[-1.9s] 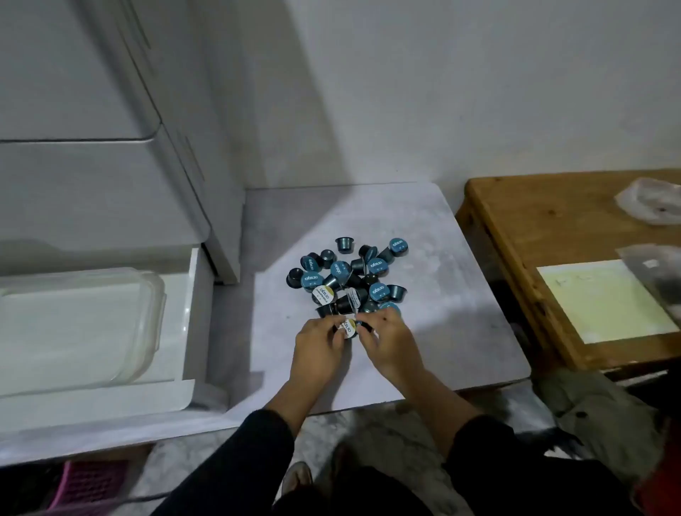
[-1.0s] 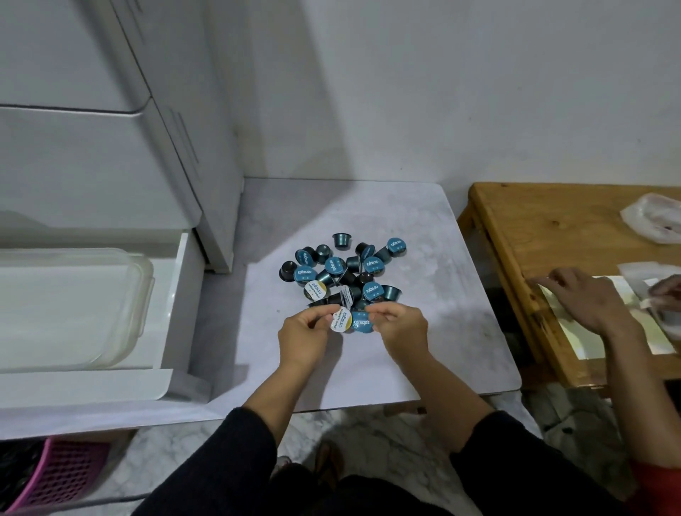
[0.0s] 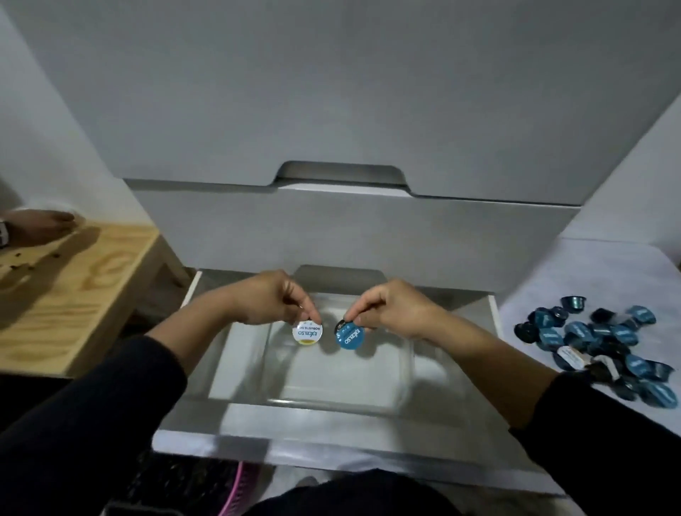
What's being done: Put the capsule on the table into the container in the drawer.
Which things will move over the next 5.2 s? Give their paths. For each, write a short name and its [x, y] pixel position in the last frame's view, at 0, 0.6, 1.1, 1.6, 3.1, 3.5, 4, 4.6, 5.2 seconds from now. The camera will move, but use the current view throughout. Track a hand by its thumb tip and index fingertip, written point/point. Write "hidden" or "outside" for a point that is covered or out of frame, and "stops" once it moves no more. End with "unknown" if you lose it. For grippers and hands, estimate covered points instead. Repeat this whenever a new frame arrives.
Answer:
white-lidded coffee capsule: [308, 332] [272, 373] [270, 385] stops
blue-lidded coffee capsule: [349, 335] [303, 374] [296, 386] stops
blue-lidded coffee capsule: [579, 376] [579, 376] [579, 376] [579, 376] [579, 376] [587, 377] [582, 385] [605, 376] [471, 316]
blue-lidded coffee capsule: [603, 373] [603, 373] [603, 373] [603, 373] [603, 373] [606, 374] [605, 384] [613, 367] [511, 306]
left hand: [301, 318]/[320, 324] [269, 350]/[282, 363] [263, 360]/[276, 371] [269, 351]/[275, 350] [617, 392]/[601, 375] [594, 374]/[585, 366] [570, 385]/[575, 378] [582, 373]/[599, 361] [442, 302]/[469, 303]
right hand: [354, 321]/[345, 320] [310, 365]/[304, 359] [306, 373]/[300, 367] [298, 354]/[296, 353] [643, 389]/[638, 380] [609, 388]/[612, 384] [609, 387]/[599, 387] [633, 367]/[619, 359] [524, 299]/[520, 293]

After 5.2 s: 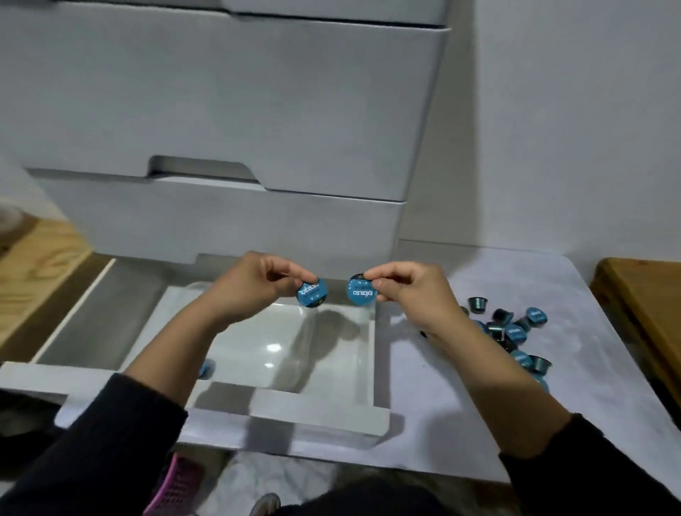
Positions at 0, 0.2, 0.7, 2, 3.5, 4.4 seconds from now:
blue-lidded coffee capsule: [311, 293] [233, 309] [212, 360] [213, 368] stops
blue-lidded coffee capsule: [361, 289] [275, 313] [247, 364] [239, 373] stops
white-lidded coffee capsule: [463, 350] [463, 350] [463, 350] [463, 350] [470, 350] [439, 306]
blue-lidded coffee capsule: [534, 385] [534, 385] [534, 385] [534, 385] [530, 382] [466, 303]
left hand: [301, 284]/[316, 284] [226, 300]/[239, 301] [213, 345]/[224, 351] [195, 315]/[202, 300] [468, 355]/[467, 343] [428, 295]/[449, 295]
right hand: [375, 284]/[365, 277] [286, 305]/[273, 301] [250, 355]/[247, 352] [223, 314]/[242, 306] [535, 381]/[527, 374] [477, 295]/[468, 292]

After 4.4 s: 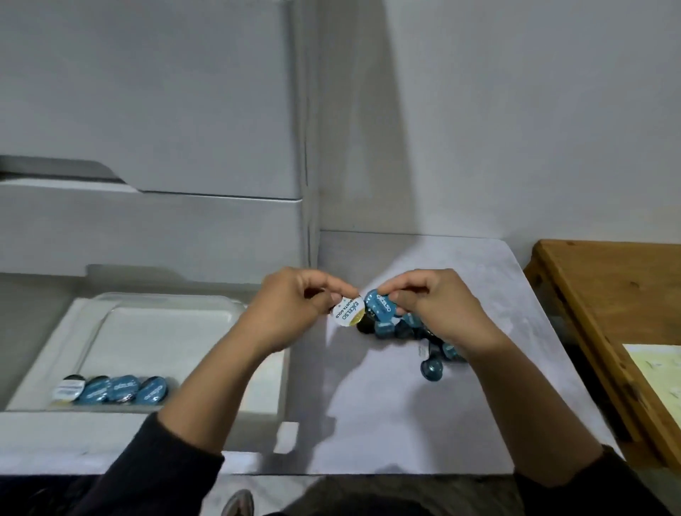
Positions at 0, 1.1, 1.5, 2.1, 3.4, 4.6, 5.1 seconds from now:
white-lidded coffee capsule: [348, 310] [178, 385] [175, 392] stops
blue-lidded coffee capsule: [380, 303] [200, 383] [200, 392] stops
blue-lidded coffee capsule: [385, 328] [385, 328] [385, 328] [385, 328] [389, 327] [378, 299] [140, 319]
white-lidded coffee capsule: [431, 368] [431, 368] [431, 368] [431, 368] [421, 373] [409, 293] [170, 316]
left hand: [337, 298]/[357, 298] [168, 373]/[179, 372] [165, 366]/[170, 367] [137, 329]/[139, 295] [386, 327]/[388, 320] [364, 289]/[385, 284] [130, 306]/[141, 309]
right hand: [391, 294]/[378, 292] [205, 356]/[192, 367] [192, 369]/[189, 364] [163, 343]/[184, 329] [423, 370]/[419, 362] [417, 290]/[411, 271] [185, 307]/[161, 301]

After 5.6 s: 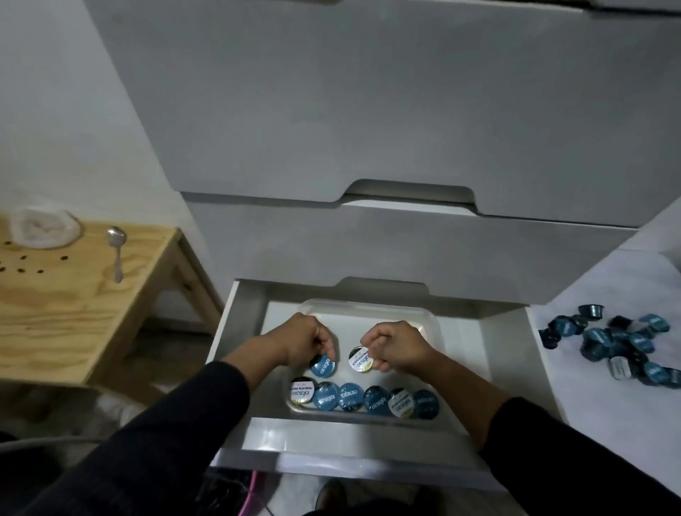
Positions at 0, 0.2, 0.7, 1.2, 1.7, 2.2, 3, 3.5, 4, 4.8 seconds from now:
blue-lidded coffee capsule: [322, 364] [321, 365] [313, 368] [307, 368] stops
white-lidded coffee capsule: [361, 359] [353, 360] [335, 368] [329, 370] stops
blue-lidded coffee capsule: [549, 337] [549, 337] [549, 337] [549, 337] [549, 337] [549, 337] [549, 337] [556, 335] [556, 346] [589, 345]
left hand: [317, 347]/[332, 358] [319, 349]/[333, 355] [304, 349]/[319, 355] [307, 354]/[314, 355] [314, 334]/[311, 312] [416, 364]/[401, 321] [603, 362]/[591, 351] [572, 342]/[575, 335] [554, 334]/[556, 329] [581, 342]/[595, 336]
right hand: [373, 353]/[363, 348] [365, 360]/[360, 351] [347, 366]/[343, 360] [341, 365]/[339, 362] [342, 339]/[346, 321] [434, 361]/[436, 347] [648, 383]/[638, 380] [629, 367]/[617, 361] [626, 365]/[611, 355] [636, 358]/[619, 351]

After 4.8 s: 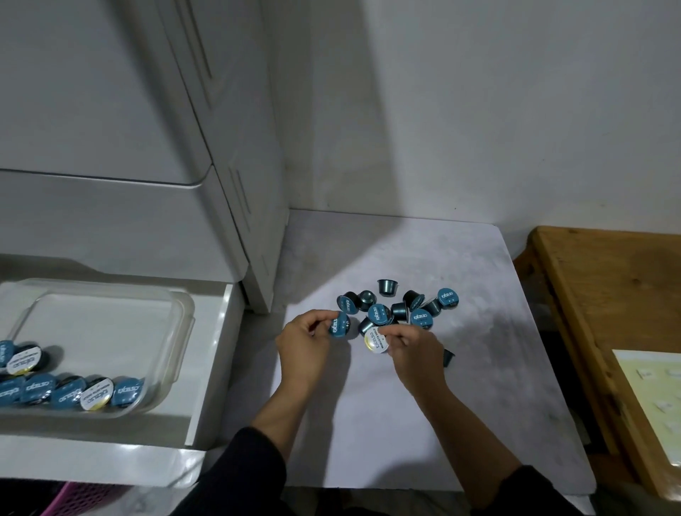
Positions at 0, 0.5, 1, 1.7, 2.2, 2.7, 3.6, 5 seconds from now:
blue-lidded coffee capsule: [338, 325] [268, 297] [20, 316] [59, 355] [47, 361] stops
white-lidded coffee capsule: [376, 339] [323, 283] [66, 334] [98, 356] [84, 363] stops
blue-lidded coffee capsule: [366, 327] [366, 327] [366, 327] [366, 327] [366, 327] [366, 327] [366, 327] [366, 343]
blue-lidded coffee capsule: [419, 352] [419, 352] [419, 352] [419, 352] [419, 352] [419, 352] [419, 352] [402, 357]
left hand: [324, 321]/[338, 314] [249, 287]/[265, 283] [8, 304]/[22, 303] [55, 339]/[70, 342] [48, 350]/[60, 347] [19, 331]/[46, 326] [156, 350]/[172, 317] [349, 340]/[367, 335]
right hand: [391, 336]/[379, 330] [342, 278]/[326, 269] [78, 319]/[46, 321] [106, 351]/[97, 347] [93, 360]/[91, 354] [52, 334]/[80, 315] [234, 351]/[242, 365] [416, 355]/[402, 347]

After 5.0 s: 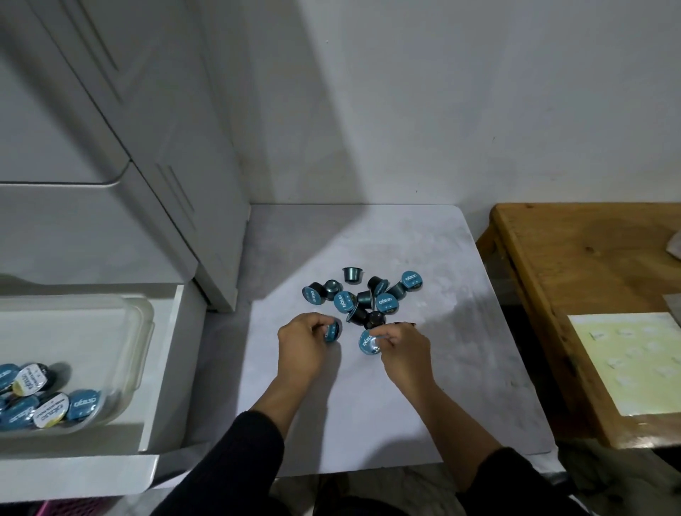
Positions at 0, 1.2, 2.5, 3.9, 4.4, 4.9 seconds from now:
blue-lidded coffee capsule: [332, 331] [33, 354] [60, 375] [60, 375] hidden hidden
blue-lidded coffee capsule: [369, 342] [52, 361] [90, 375] stops
left hand: [314, 330]/[332, 323] [24, 344]/[34, 341] [27, 347]/[50, 329] [353, 326]/[354, 310] [358, 320]/[363, 305] [359, 320]/[363, 315]
right hand: [382, 338]/[369, 332] [53, 341]/[39, 346] [56, 335]/[75, 315] [410, 329]/[412, 315] [404, 341]/[399, 325] [403, 344]/[397, 335]

